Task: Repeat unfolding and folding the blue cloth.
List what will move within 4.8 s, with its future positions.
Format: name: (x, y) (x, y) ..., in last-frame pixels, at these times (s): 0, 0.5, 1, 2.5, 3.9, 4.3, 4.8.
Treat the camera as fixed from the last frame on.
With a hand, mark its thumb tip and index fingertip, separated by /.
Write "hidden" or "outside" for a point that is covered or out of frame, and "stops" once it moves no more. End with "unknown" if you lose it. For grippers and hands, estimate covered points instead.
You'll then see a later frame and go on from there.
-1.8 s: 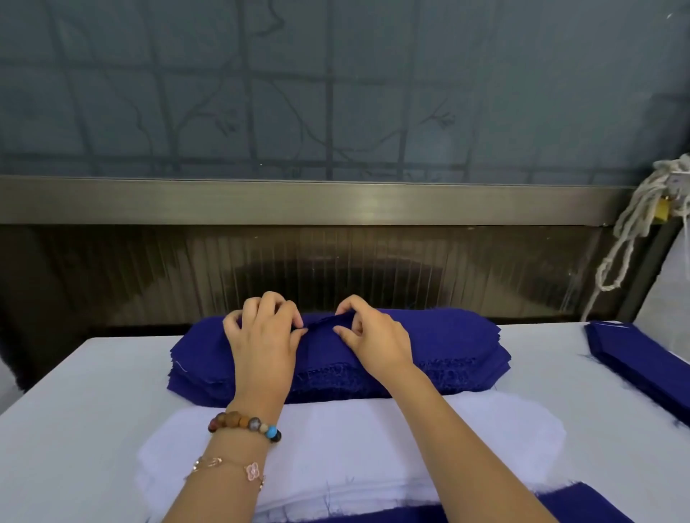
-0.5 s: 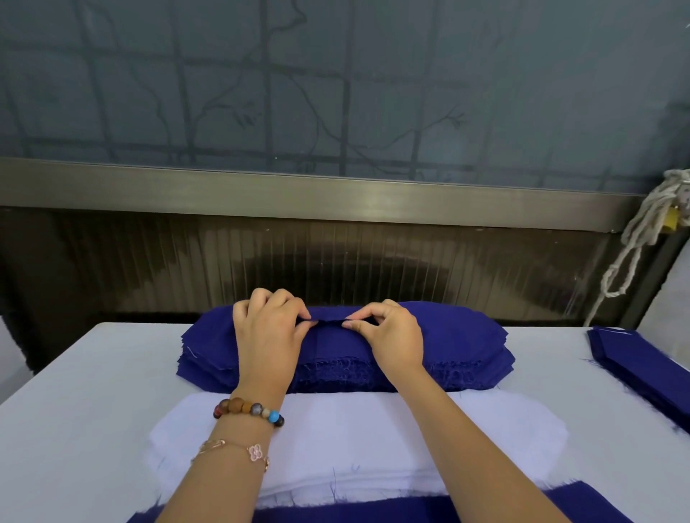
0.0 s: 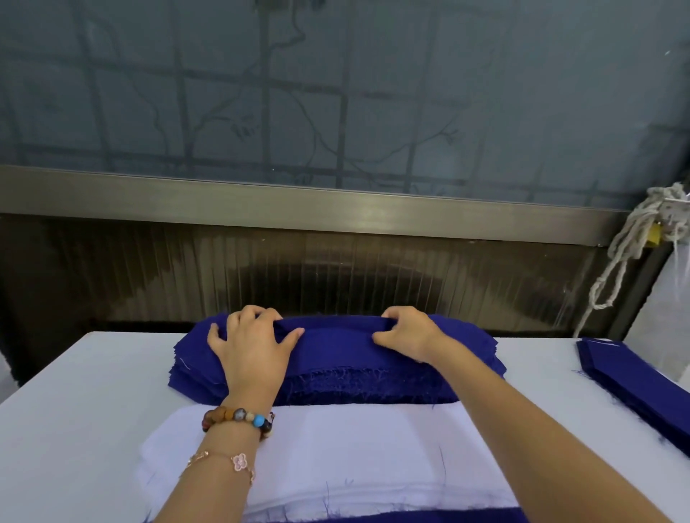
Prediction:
blue cloth piece: (336, 342) (343, 341) (337, 343) outside outside outside outside
left hand: (295, 325)/(278, 317) (250, 330)/(229, 332) (215, 316)/(213, 327) outside/(159, 510) outside outside outside
right hand: (371, 333)/(374, 326) (451, 338)/(458, 341) (460, 333)/(467, 330) (612, 509)/outside outside/(598, 503) outside outside

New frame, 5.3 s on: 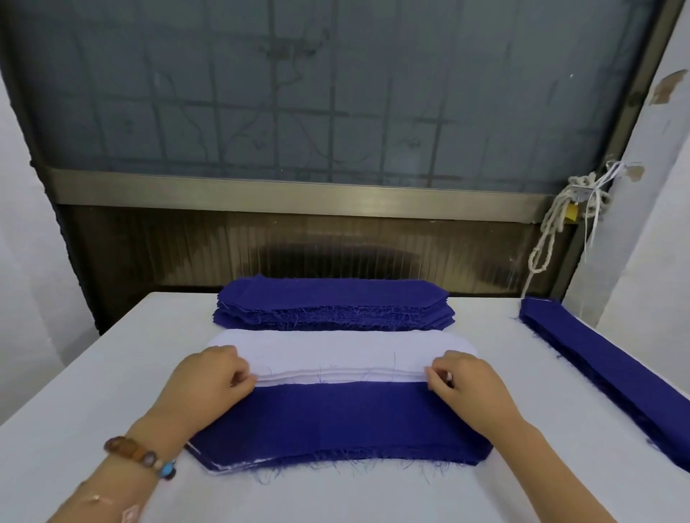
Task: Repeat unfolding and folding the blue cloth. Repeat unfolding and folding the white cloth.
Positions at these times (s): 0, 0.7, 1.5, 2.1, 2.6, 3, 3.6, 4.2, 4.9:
left hand: (257, 369)/(240, 384) (331, 337)/(333, 322) (332, 362)/(338, 352) (333, 347)/(341, 336) (329, 351)/(339, 333) (331, 356)/(329, 344) (325, 352)/(308, 341) (273, 325)/(278, 329) (243, 333)/(239, 338)
right hand: (429, 368)/(442, 386) (344, 339)/(344, 324) (344, 339)/(343, 316) (347, 340)/(347, 338) (353, 340)/(350, 335) (344, 352)/(345, 343) (351, 337)/(354, 326) (398, 336)/(394, 326) (446, 334)/(458, 337)

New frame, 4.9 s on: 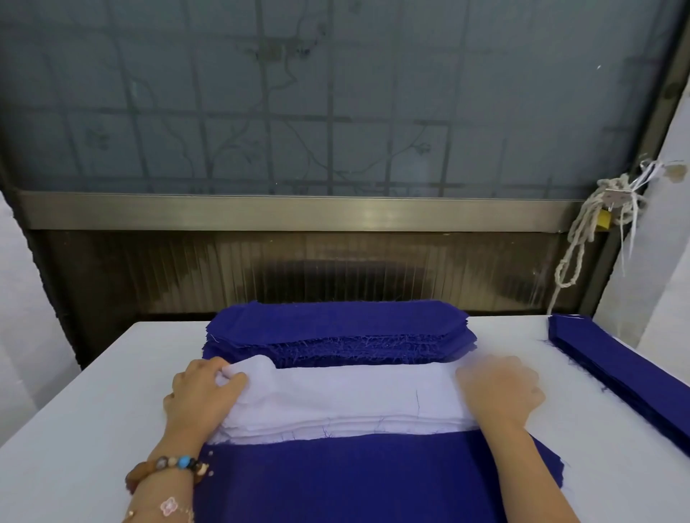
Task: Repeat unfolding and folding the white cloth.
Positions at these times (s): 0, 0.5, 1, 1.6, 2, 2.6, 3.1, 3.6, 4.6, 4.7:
white cloth piece: (349, 390) (348, 389) (344, 362) (345, 356) (355, 425) (355, 469) (357, 470) (357, 468) (353, 473) (353, 473)
left hand: (236, 372)/(230, 379) (226, 352)/(216, 364) (195, 348)/(199, 348) (184, 336)/(192, 334) (164, 416)/(175, 416) (181, 459)/(184, 459) (181, 476)/(180, 460) (182, 477)/(183, 452) (270, 422)/(257, 441) (282, 387)/(278, 398)
right hand: (471, 366)/(484, 368) (474, 362)/(486, 361) (481, 346)/(478, 346) (499, 342)/(500, 337) (524, 400)/(530, 397) (518, 437)/(523, 435) (524, 447)/(532, 437) (525, 441)/(535, 429) (444, 409)/(464, 433) (429, 387)/(438, 400)

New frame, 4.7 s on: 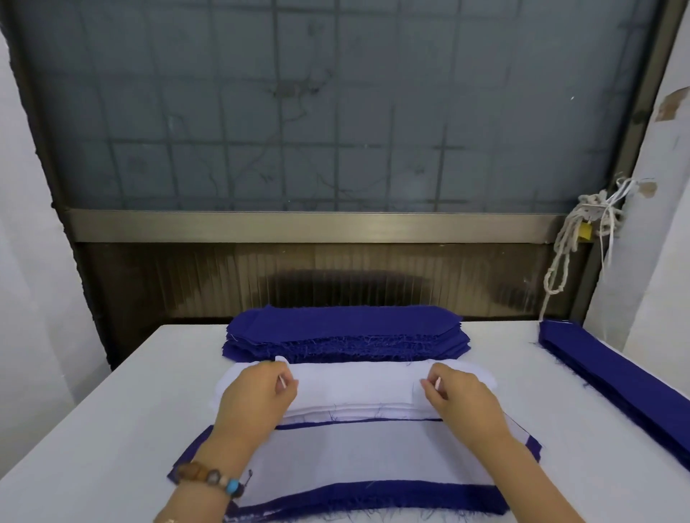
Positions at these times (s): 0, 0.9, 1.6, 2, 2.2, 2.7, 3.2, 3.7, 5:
white cloth piece: (354, 384) (351, 382) (352, 382) (351, 382) (354, 383) (355, 384) (354, 385) (354, 361) (356, 445)
left hand: (294, 376)/(291, 386) (300, 364)/(295, 352) (295, 366)/(293, 364) (283, 366)/(287, 365) (282, 367)/(286, 366) (263, 367)/(257, 356) (244, 365)/(237, 370) (237, 343)/(237, 351) (209, 449)/(207, 437)
right hand: (423, 379)/(431, 390) (373, 369)/(370, 357) (383, 371)/(381, 364) (420, 367)/(423, 362) (440, 370)/(437, 367) (466, 363)/(476, 357) (470, 362)/(475, 359) (481, 344)/(479, 346) (496, 421)/(507, 417)

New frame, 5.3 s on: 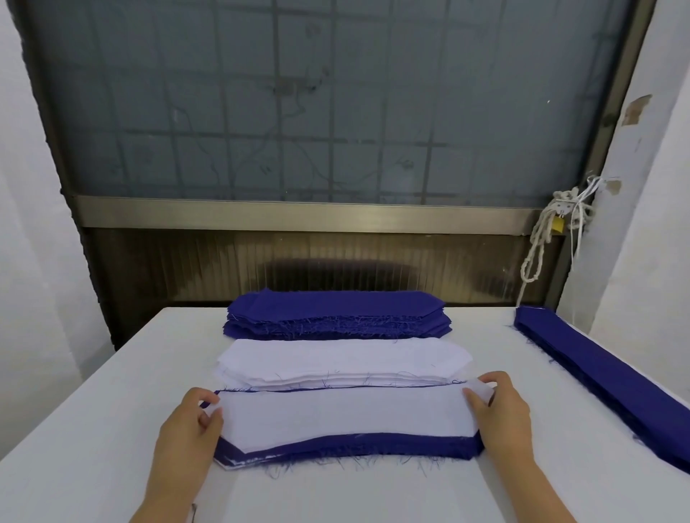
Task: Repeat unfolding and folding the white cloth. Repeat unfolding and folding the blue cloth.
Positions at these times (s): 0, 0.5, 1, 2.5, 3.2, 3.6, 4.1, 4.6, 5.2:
left hand: (214, 412)/(216, 407) (213, 407)/(218, 389) (267, 423)/(272, 423) (319, 292)/(312, 302) (322, 294)/(326, 281) (320, 297)/(326, 291) (305, 298)/(292, 298) (271, 307)/(251, 301) (236, 293)/(234, 293)
right hand: (469, 388)/(481, 383) (474, 388)/(470, 383) (429, 403)/(428, 412) (337, 298)/(344, 298) (339, 297)/(341, 291) (341, 298)/(341, 292) (365, 304)/(370, 292) (411, 305)/(423, 307) (423, 288)/(423, 289)

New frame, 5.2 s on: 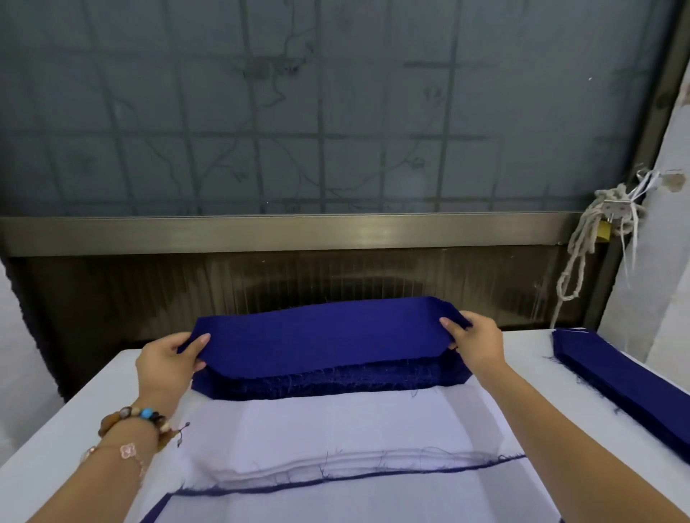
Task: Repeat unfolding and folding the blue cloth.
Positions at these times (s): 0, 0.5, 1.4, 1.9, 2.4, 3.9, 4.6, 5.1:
blue cloth piece: (326, 336) (336, 386) (347, 516) (349, 512) (348, 509) (357, 512) (356, 506) (356, 506)
left hand: (205, 337)/(203, 335) (169, 385)/(172, 386) (163, 519)/outside (147, 518)/(153, 504) outside outside (249, 521)/outside (282, 430)/(261, 463)
right hand: (444, 319)/(443, 320) (491, 370)/(493, 368) (536, 496)/(540, 502) (546, 482)/(572, 511) (546, 489)/(555, 491) outside/(491, 511) (468, 493)/(481, 504) (434, 416)/(445, 435)

